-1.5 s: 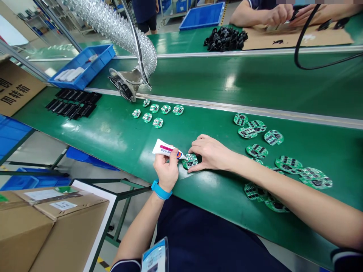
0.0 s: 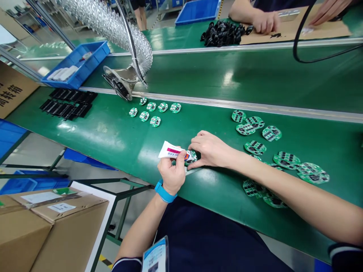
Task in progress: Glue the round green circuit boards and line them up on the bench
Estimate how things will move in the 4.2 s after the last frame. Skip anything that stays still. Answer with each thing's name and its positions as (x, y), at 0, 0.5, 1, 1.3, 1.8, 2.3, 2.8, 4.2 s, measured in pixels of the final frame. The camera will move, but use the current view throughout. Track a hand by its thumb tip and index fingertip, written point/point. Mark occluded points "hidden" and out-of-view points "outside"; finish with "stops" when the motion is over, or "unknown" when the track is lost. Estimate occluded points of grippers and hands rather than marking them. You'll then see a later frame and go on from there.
white glue tube: (174, 152) (164, 152) (135, 147) (136, 147) (135, 146) (137, 147) (138, 147) (163, 149)
round green circuit board: (191, 157) (189, 153) (171, 124) (168, 121) stops
round green circuit board: (246, 129) (246, 129) (246, 129) (246, 129) (247, 127) (217, 152) (212, 152) (188, 161)
left hand: (183, 153)/(179, 150) (173, 149)/(168, 148) (139, 143)/(139, 145) (140, 142)/(140, 144) (143, 142)/(140, 144) (143, 143)/(141, 145) (144, 143)/(142, 145) (171, 148)/(168, 148)
right hand: (188, 170)/(192, 154) (187, 165)/(192, 149) (172, 131)/(172, 121) (171, 130)/(167, 116) (244, 131)/(242, 125) (221, 158)/(211, 146) (205, 158)/(210, 144) (192, 169)/(185, 139)

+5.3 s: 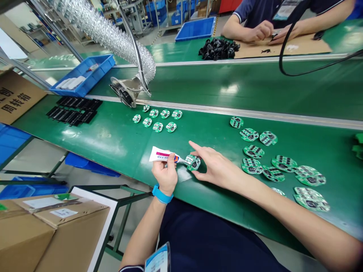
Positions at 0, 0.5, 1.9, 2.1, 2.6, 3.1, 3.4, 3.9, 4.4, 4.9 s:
white glue tube: (164, 156) (176, 156) (146, 151) (146, 151) (146, 151) (148, 151) (149, 151) (166, 156) stops
round green circuit board: (192, 162) (193, 162) (188, 118) stops
round green circuit board: (237, 122) (237, 122) (237, 122) (237, 122) (236, 121) (209, 139) (208, 140) (193, 157) (190, 160) (190, 159)
left hand: (172, 154)/(167, 154) (184, 155)/(180, 153) (151, 146)/(150, 149) (152, 146)/(150, 148) (153, 145)/(151, 148) (154, 147)/(152, 148) (154, 147)/(152, 148) (172, 153)/(168, 152) stops
right hand: (195, 171)/(188, 142) (194, 170)/(187, 140) (190, 123)/(186, 105) (190, 123)/(185, 104) (238, 125)/(225, 115) (209, 148)/(202, 130) (210, 148)/(202, 136) (194, 166)/(190, 152) (191, 168)/(187, 154) (191, 169)/(187, 154)

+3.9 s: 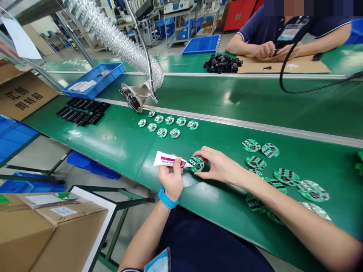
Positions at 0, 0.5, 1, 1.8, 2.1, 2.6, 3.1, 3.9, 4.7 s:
white glue tube: (170, 160) (170, 162) (169, 162) (168, 162) (172, 161) (170, 161) (172, 161) (130, 155) (117, 158)
round green circuit board: (196, 163) (193, 166) (193, 166) (193, 165) (192, 166) (192, 167) (192, 167) (179, 146) (134, 132)
left hand: (176, 158)/(172, 157) (177, 160)/(173, 158) (175, 160)/(172, 159) (176, 160)/(173, 158) (180, 160)/(177, 158) (178, 159)/(175, 157) (181, 161)/(179, 158) (130, 150)/(134, 154) (119, 152)/(123, 157)
right hand: (197, 173)/(193, 159) (194, 175)/(191, 160) (193, 175)/(191, 160) (194, 174)/(190, 161) (193, 175)/(190, 161) (194, 175)/(190, 162) (193, 176)/(189, 163) (178, 153)/(175, 141) (135, 138)/(135, 130)

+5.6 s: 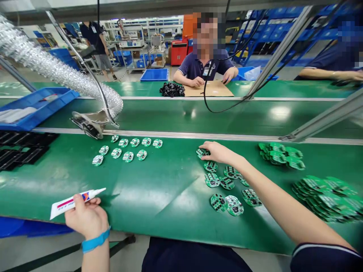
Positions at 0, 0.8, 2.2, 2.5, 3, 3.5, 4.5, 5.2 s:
white glue tube: (73, 202) (123, 200) (118, 203) (122, 200) (119, 203) (122, 208) (60, 220) (60, 217)
round green circuit board: (202, 153) (154, 199) (149, 202) (148, 204) (147, 203) (145, 203) (104, 171) (103, 166)
left hand: (83, 192)/(81, 199) (130, 196)/(129, 196) (128, 197)/(125, 196) (132, 196)/(129, 195) (131, 198)/(127, 196) (135, 202)/(131, 199) (60, 213)/(70, 215) (67, 206)/(70, 213)
right hand: (202, 157)/(198, 148) (155, 210)/(149, 195) (150, 213)/(143, 197) (150, 216)/(143, 199) (150, 215)/(137, 189) (150, 213)/(136, 181) (108, 176)/(99, 161) (119, 164)/(111, 151)

